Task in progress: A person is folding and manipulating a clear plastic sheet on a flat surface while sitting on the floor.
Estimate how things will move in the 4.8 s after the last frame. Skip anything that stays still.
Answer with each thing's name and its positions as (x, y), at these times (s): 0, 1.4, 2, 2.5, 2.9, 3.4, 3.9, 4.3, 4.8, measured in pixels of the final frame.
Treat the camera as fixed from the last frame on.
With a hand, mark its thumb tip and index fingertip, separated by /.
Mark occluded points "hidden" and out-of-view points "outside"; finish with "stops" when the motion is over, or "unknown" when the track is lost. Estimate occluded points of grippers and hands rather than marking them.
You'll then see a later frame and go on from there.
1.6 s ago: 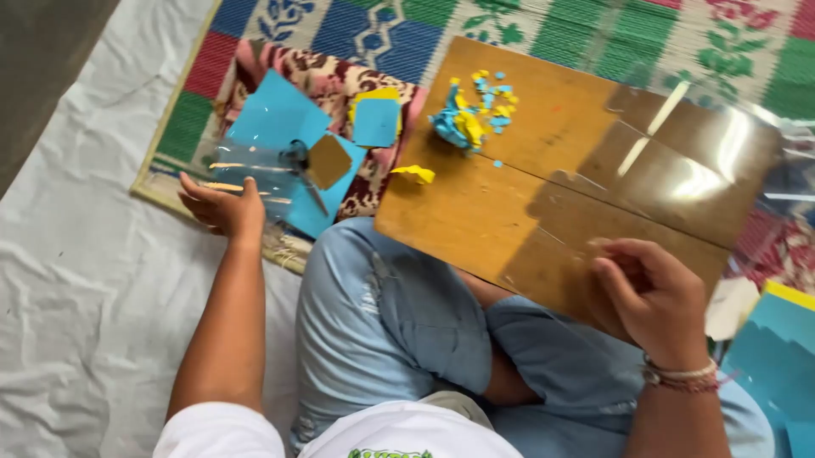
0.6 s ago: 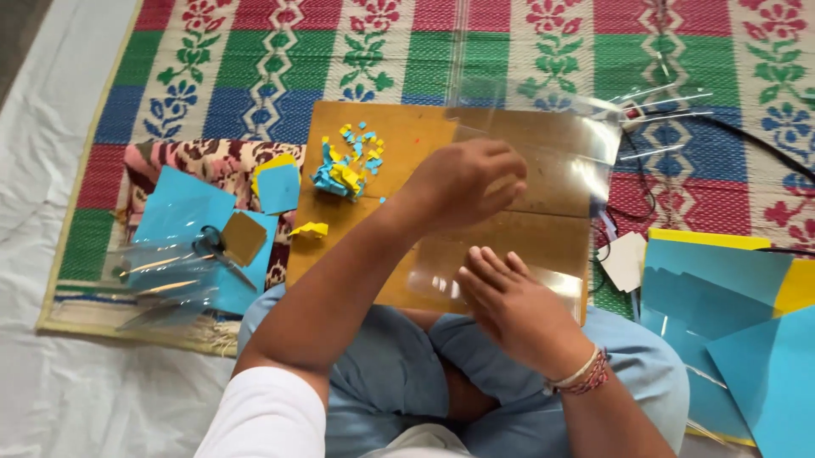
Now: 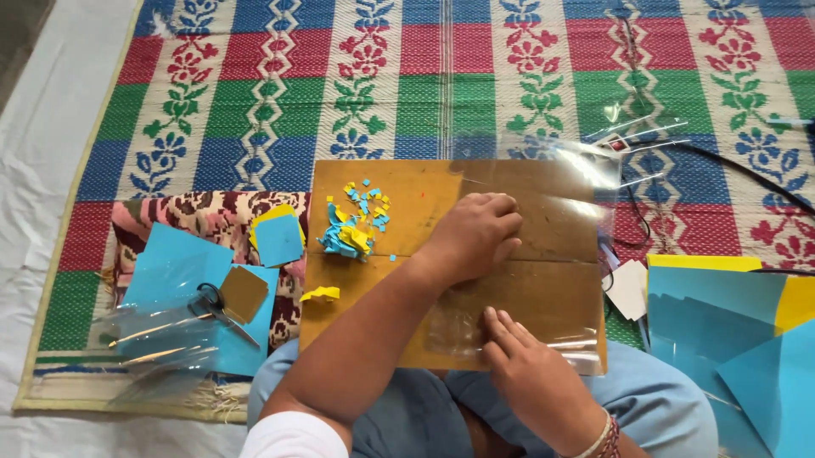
large clear plastic sheet: (525, 248) (578, 186) (511, 167) (488, 180) (485, 180) (481, 192) stops
left hand: (516, 241)/(515, 228) (543, 214)/(532, 217) (432, 156)/(476, 138) (447, 165)/(454, 127) (463, 186)/(443, 142) (462, 186)/(448, 164) (463, 180)/(450, 163) stops
right hand: (497, 368)/(490, 345) (703, 131)/(700, 133) (548, 116)/(545, 111) (490, 146)/(508, 105) (516, 157)/(525, 107) (546, 157)/(522, 128) (549, 151)/(531, 121) (542, 156)/(529, 122) (541, 157)/(532, 118)

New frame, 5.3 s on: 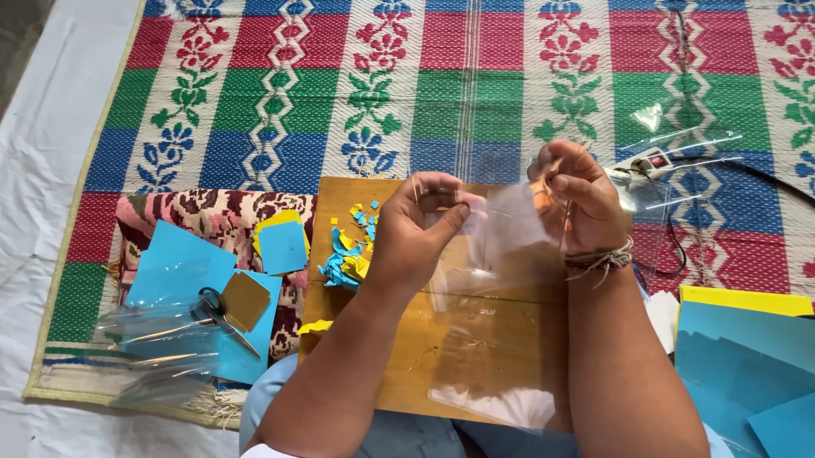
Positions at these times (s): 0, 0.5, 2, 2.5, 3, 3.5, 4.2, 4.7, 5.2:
large clear plastic sheet: (494, 214) (491, 211) (487, 205) (481, 194) (485, 191) (482, 190) (483, 189) stops
left hand: (469, 207)/(457, 186) (465, 202)/(453, 181) (454, 196)/(444, 179) (448, 192)/(436, 171) (444, 186)/(433, 173) (394, 163)/(407, 159) (381, 158)/(396, 156) (384, 159)/(398, 159) (395, 161)/(411, 168)
right hand: (557, 185)/(556, 143) (549, 178)/(547, 148) (537, 180)/(525, 154) (513, 177)/(504, 174) (512, 175)/(504, 173) (510, 178)/(501, 177) (509, 181)/(501, 177) (512, 181)/(504, 177) (516, 176)/(508, 173)

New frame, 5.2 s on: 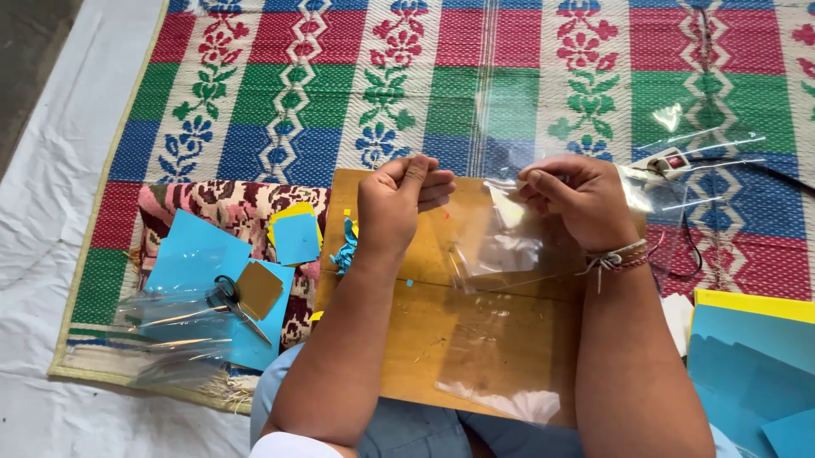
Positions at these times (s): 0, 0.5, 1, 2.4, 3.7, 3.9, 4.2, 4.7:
large clear plastic sheet: (507, 183) (509, 179) (509, 179) (521, 172) (530, 170) (538, 167) (538, 167) (545, 166)
left hand: (417, 158)/(433, 166) (425, 154)/(441, 166) (429, 161)/(443, 173) (449, 170)/(456, 187) (454, 175)/(460, 186) (461, 177)/(467, 192) (456, 183)/(467, 197) (470, 183)/(474, 198)
right hand: (537, 176)/(529, 173) (543, 172)/(535, 167) (544, 172)/(538, 167) (553, 166)/(545, 161) (565, 160)/(557, 158) (573, 154)/(565, 151) (572, 154)/(564, 150) (583, 152)/(575, 149)

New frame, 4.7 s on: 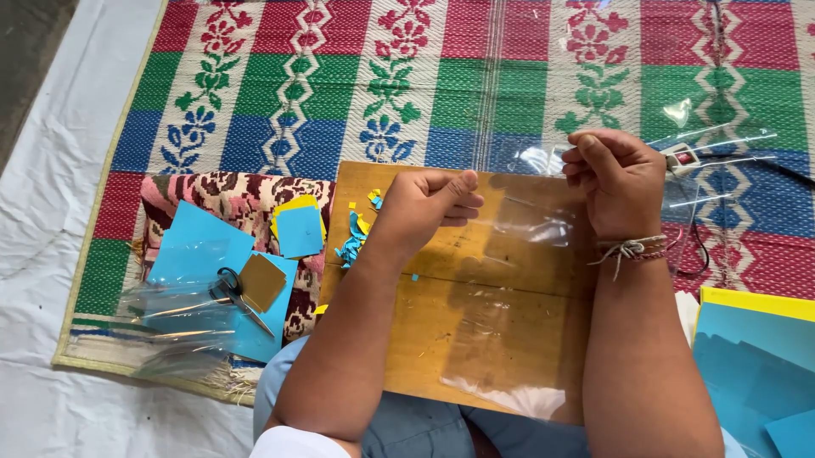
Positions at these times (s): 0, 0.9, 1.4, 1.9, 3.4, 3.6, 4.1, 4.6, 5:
large clear plastic sheet: (550, 153) (550, 152) (549, 152) (550, 154) (520, 160) (513, 160) (509, 160) (515, 154) (502, 149)
left hand: (471, 172)/(476, 186) (469, 180)/(472, 193) (445, 157)/(469, 182) (461, 179)/(468, 194) (478, 172)/(436, 130) (505, 207)/(444, 131) (503, 206)/(461, 138) (438, 171)/(446, 128) (439, 187)/(442, 126)
right hand: (590, 138)/(582, 134) (590, 136)/(582, 134) (590, 138)/(581, 134) (591, 136)/(583, 133) (556, 161)/(546, 153) (555, 169)/(551, 162) (570, 176)/(545, 161) (589, 136)/(593, 114) (567, 141)/(623, 98)

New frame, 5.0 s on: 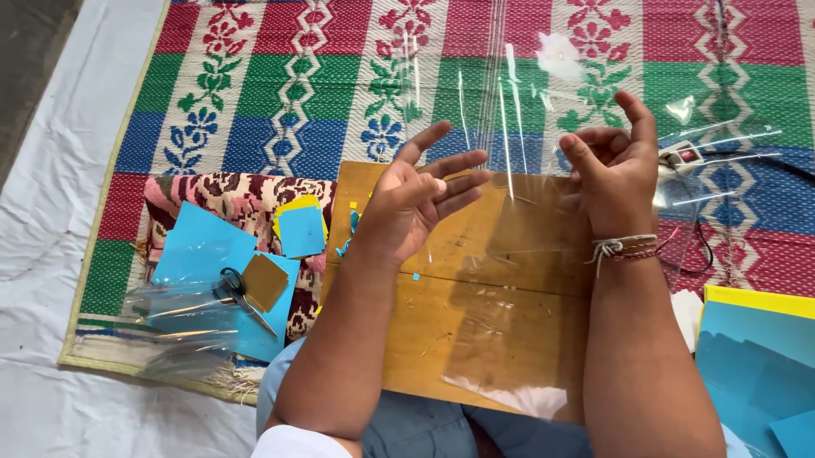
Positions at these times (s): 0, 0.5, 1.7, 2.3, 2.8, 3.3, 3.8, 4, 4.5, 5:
large clear plastic sheet: (503, 146) (521, 156) (502, 151) (468, 131) (477, 146) (463, 139) (468, 147) (465, 147) (465, 148) (464, 137)
left hand: (440, 184)/(442, 124) (437, 200)/(474, 152) (458, 193)/(444, 137) (446, 169)/(411, 142) (427, 160)/(392, 129) (433, 151)/(414, 149) (423, 152)/(416, 146) (422, 152)/(416, 148) (425, 151)/(417, 148) (410, 149)/(403, 147)
right hand: (569, 137)/(626, 93) (575, 136)/(572, 122) (527, 169)/(520, 151) (529, 158)/(507, 139) (520, 170)/(511, 156) (510, 183)/(501, 164) (512, 187)/(509, 183) (515, 184)/(511, 184) (512, 189)/(511, 187) (530, 179)/(520, 178)

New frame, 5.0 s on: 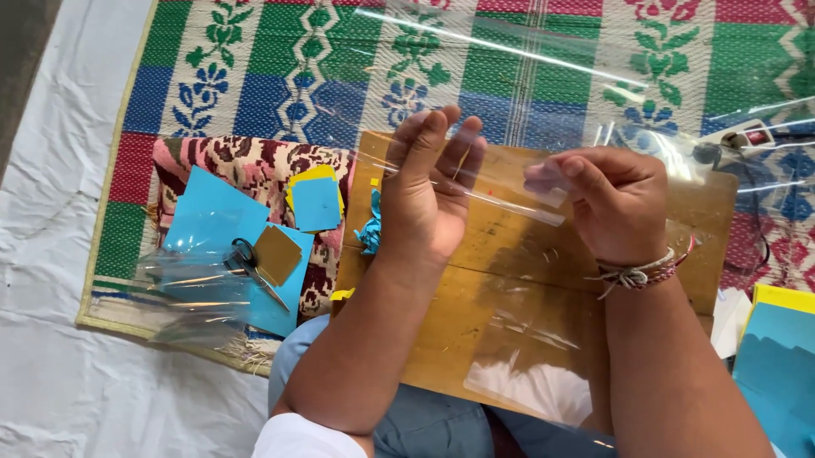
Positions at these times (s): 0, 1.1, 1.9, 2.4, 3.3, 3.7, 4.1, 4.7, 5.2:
large clear plastic sheet: (497, 114) (504, 120) (500, 115) (494, 140) (484, 169) (432, 199) (466, 233) (461, 240) (478, 218)
left hand: (432, 130)/(424, 126) (436, 132)/(429, 127) (442, 129)/(427, 125) (451, 130)/(437, 124) (450, 132)/(439, 127) (456, 135)/(449, 120) (501, 155)/(490, 143) (514, 156)/(496, 149) (451, 117)/(468, 106)
right hand: (572, 165)/(559, 163) (574, 160)/(558, 160) (565, 162)/(570, 152) (542, 179)/(556, 131) (519, 185)/(515, 164) (584, 314)/(482, 181) (527, 198)/(519, 193) (533, 190)/(525, 198) (553, 171)/(546, 176)

